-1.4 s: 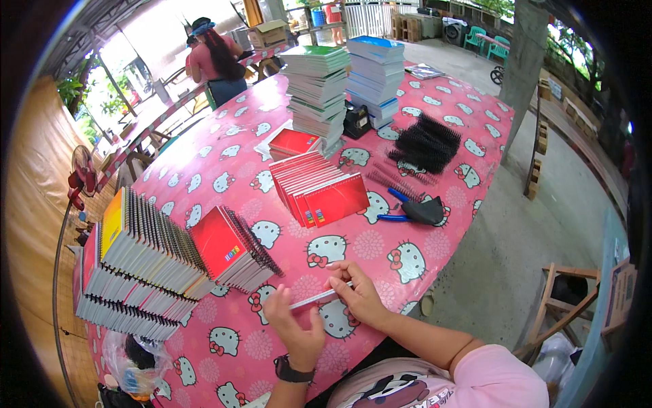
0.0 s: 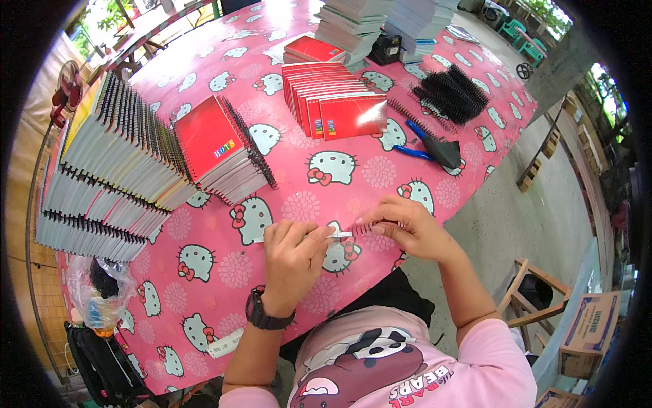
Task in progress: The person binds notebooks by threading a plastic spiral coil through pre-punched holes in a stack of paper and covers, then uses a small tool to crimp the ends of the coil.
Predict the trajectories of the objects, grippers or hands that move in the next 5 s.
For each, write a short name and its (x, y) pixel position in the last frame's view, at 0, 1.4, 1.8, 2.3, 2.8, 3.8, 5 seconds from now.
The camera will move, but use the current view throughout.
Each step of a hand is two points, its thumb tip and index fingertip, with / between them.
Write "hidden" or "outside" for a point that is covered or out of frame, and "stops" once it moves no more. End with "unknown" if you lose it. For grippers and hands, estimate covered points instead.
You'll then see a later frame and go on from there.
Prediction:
red notebook: (314, 236) (306, 245) (316, 244) (312, 244) (325, 246) (332, 248) (217, 104)
black rubber pad: (444, 152) (404, 177) (365, 224) (356, 230) (346, 226) (371, 185) (377, 178)
black spiral coil: (375, 225) (378, 249) (374, 256) (358, 258) (361, 250) (346, 236) (251, 77)
left hand: (328, 240)/(328, 231) (355, 256)/(349, 242) (338, 258)/(327, 242) (322, 250)/(278, 213) (321, 250)/(296, 235) (316, 239)/(300, 224) (226, 214)/(218, 203)
right hand: (377, 230)/(364, 221) (414, 193)/(397, 171) (371, 248)/(356, 228) (375, 249)/(350, 232) (353, 240)/(339, 222) (369, 193)/(381, 164) (225, 105)/(236, 82)

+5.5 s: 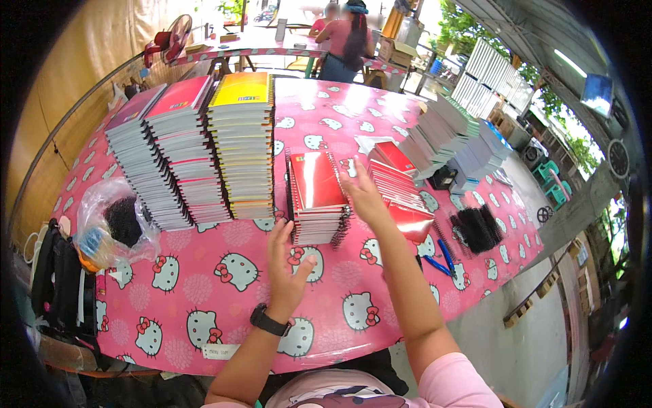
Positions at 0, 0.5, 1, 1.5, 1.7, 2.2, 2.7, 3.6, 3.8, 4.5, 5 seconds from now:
red notebook: (412, 222) (404, 214) (356, 290) (360, 294) (360, 295) (364, 298) (352, 297) (348, 296) (343, 300) stops
black rubber pad: (419, 263) (419, 263) (419, 263) (419, 263) (419, 263) (419, 263) (419, 263) (419, 263) (419, 263) (399, 280) (384, 302)
black spiral coil: hidden hidden hidden hidden hidden (461, 224) (397, 308) (396, 309) (394, 325) stops
left hand: (308, 256)/(290, 227) (327, 273)/(320, 253) (344, 291)/(341, 275) (347, 298)/(354, 292) (346, 295)/(351, 289) (347, 299)/(351, 291) (354, 305)/(359, 296) (358, 308)/(368, 297) (368, 320)/(375, 309) (365, 324)/(365, 312) (351, 320)/(353, 298)
right hand: (341, 177)/(353, 162) (413, 207)/(414, 196) (375, 285)/(377, 276) (432, 238)/(431, 236) (447, 232)/(453, 232) (457, 231)/(460, 217) (387, 309)/(384, 301) (387, 313)/(385, 293) (382, 318)/(383, 293) (393, 297)/(396, 276) (394, 322)/(380, 303)

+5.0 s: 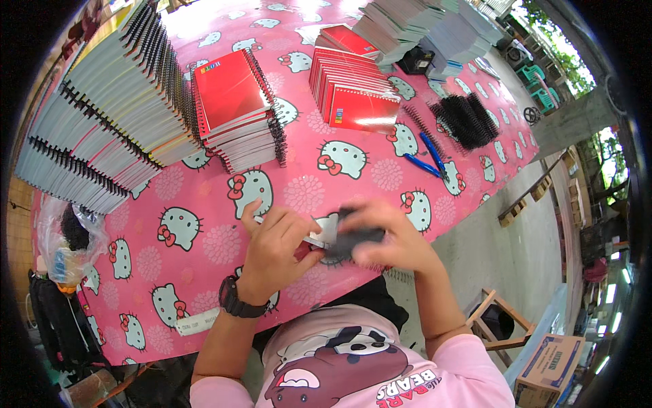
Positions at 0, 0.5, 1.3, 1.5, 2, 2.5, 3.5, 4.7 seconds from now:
red notebook: (297, 238) (300, 237) (312, 244) (312, 244) (316, 244) (328, 245) (286, 162) (224, 91)
black rubber pad: (354, 235) (350, 244) (324, 207) (313, 215) (366, 176) (386, 170) stops
black spiral coil: (375, 265) (353, 258) (342, 252) (332, 249) (325, 241) (333, 233) (277, 122) hidden
left hand: (322, 255)/(316, 229) (308, 243)/(278, 211) (313, 251)/(283, 227) (312, 248)/(283, 225) (314, 243)/(292, 223) (323, 240)/(314, 229) (242, 160)/(219, 145) (198, 112)/(187, 92)
right hand: (372, 261)/(353, 230) (361, 251)/(341, 226) (328, 230)/(320, 216) (316, 224)/(317, 209) (359, 188)/(376, 159) (312, 245)/(328, 225) (376, 170)/(393, 137) (231, 46)/(223, 60)

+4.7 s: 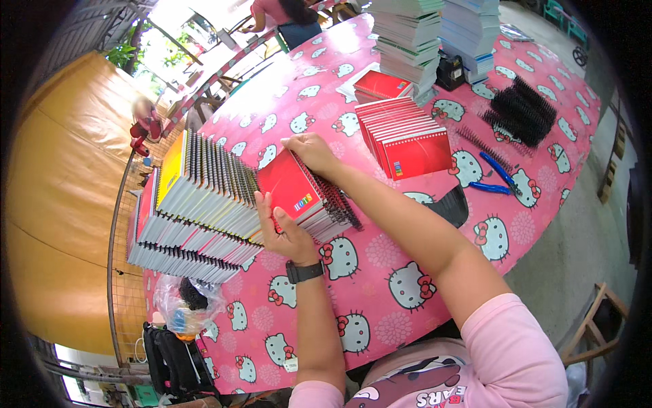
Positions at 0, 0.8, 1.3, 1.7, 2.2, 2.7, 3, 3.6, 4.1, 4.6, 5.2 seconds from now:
red notebook: (418, 155) (418, 155) (418, 155) (418, 155) (418, 155) (418, 155) (418, 155) (417, 214) (392, 259) (379, 267) (381, 266)
left hand: (275, 207)/(262, 193) (259, 226)/(266, 194) (326, 212)/(264, 203) (327, 210)/(265, 205) (310, 218)/(264, 202) (299, 214)/(266, 201) (273, 232)/(264, 209) (378, 257)/(346, 229) (359, 258)/(366, 252) (380, 273)/(389, 261) (389, 271)/(388, 261)
right hand: (283, 139)/(283, 151) (312, 136)/(302, 139) (300, 131)/(292, 133) (292, 132)/(285, 143) (291, 135)/(285, 147) (298, 132)/(293, 134) (408, 123)/(411, 109) (452, 203)/(457, 201) (411, 249)/(412, 237) (474, 145)/(480, 140) (489, 130)/(487, 120)

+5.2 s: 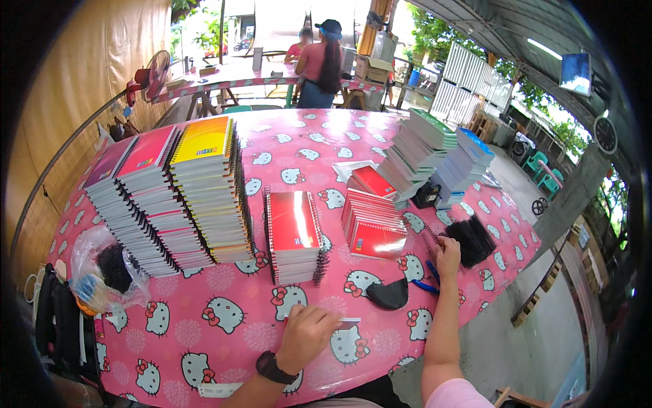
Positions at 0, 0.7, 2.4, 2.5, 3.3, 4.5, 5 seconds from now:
red notebook: (326, 321) (325, 324) (326, 325) (326, 325) (327, 336) (333, 343) (330, 336)
black rubber pad: (389, 294) (389, 294) (389, 294) (389, 294) (381, 293) (376, 351) (367, 343)
black spiral coil: (434, 238) (449, 241) (379, 325) (381, 327) (380, 356) (376, 364) (371, 358)
left hand: (336, 325)/(339, 317) (342, 325)/(345, 321) (351, 334)/(351, 321) (353, 336)/(353, 323) (364, 352)/(361, 341) (344, 351)/(342, 333) (337, 340)/(310, 295)
right hand: (436, 246)/(438, 239) (453, 245)/(456, 234) (373, 325)/(365, 306) (373, 327)/(363, 308) (370, 301)/(394, 276) (383, 350)/(367, 341) (371, 345)/(358, 333)

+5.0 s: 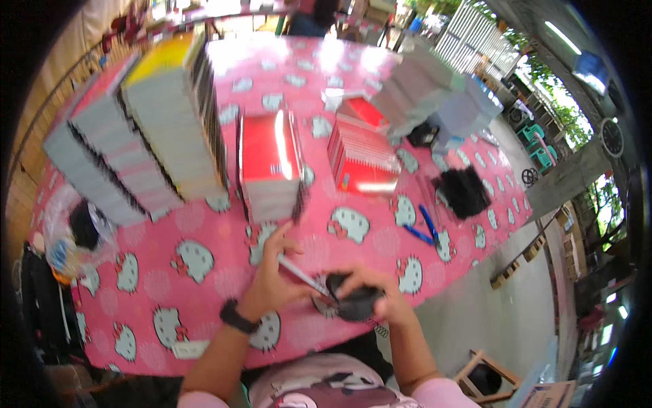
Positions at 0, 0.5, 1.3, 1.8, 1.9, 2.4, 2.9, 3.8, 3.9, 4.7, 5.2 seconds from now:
red notebook: (313, 284) (321, 285) (334, 289) (326, 296) (327, 298) (323, 302) (318, 298) (272, 143) (273, 139) (266, 141) (266, 141)
red notebook: (369, 178) (369, 178) (369, 178) (369, 178) (369, 178) (369, 178) (369, 178) (369, 178) (369, 178) (386, 179) (315, 273)
black rubber pad: (354, 298) (348, 286) (345, 251) (347, 241) stops
black spiral coil: (359, 314) (352, 306) (344, 282) (336, 277) (336, 278) (327, 277) (322, 276) (300, 137) (300, 134) (292, 141) (292, 141)
left hand: (320, 290)/(291, 236) (321, 293)/(304, 267) (328, 291)/(315, 270) (321, 283)/(315, 273) (321, 284)/(315, 275) (316, 283)/(306, 276) (305, 277)/(293, 268) (250, 189)/(233, 161) (257, 176)/(240, 149) (328, 257)/(322, 225) (300, 271)/(294, 251)
right hand: (359, 301)/(344, 283) (358, 293)/(343, 274) (331, 271)/(344, 240) (315, 284)/(325, 271) (316, 286)/(326, 272) (320, 286)/(325, 275) (314, 287)/(318, 271) (285, 145)/(304, 126) (285, 146)/(304, 127) (401, 183)/(405, 181) (338, 266)/(342, 254)

